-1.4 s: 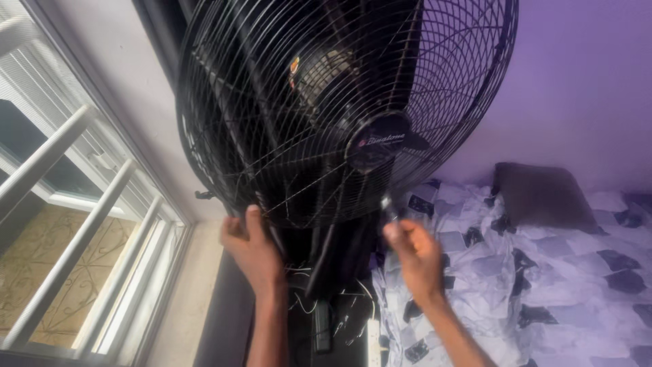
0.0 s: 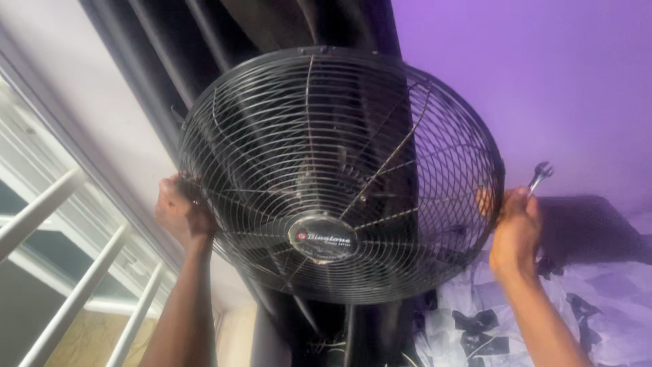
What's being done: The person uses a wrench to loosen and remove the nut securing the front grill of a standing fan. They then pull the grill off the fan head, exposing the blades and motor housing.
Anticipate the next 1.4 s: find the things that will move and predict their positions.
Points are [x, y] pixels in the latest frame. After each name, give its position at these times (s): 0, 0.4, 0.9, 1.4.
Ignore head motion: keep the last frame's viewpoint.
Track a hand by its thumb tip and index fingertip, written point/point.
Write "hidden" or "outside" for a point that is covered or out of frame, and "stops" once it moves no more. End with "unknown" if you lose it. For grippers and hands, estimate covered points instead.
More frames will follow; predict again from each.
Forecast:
black standing fan: [339, 175] [334, 188] [328, 231] [327, 216]
silver wrench: [535, 183] [532, 245] [515, 324] [535, 292]
left hand: [165, 182]/[187, 175] [169, 165]/[190, 159] [204, 176]/[207, 184] [220, 193]/[239, 187]
right hand: [524, 191]/[508, 197] [540, 240]/[519, 242] [507, 303]/[485, 304] [525, 300]/[490, 301]

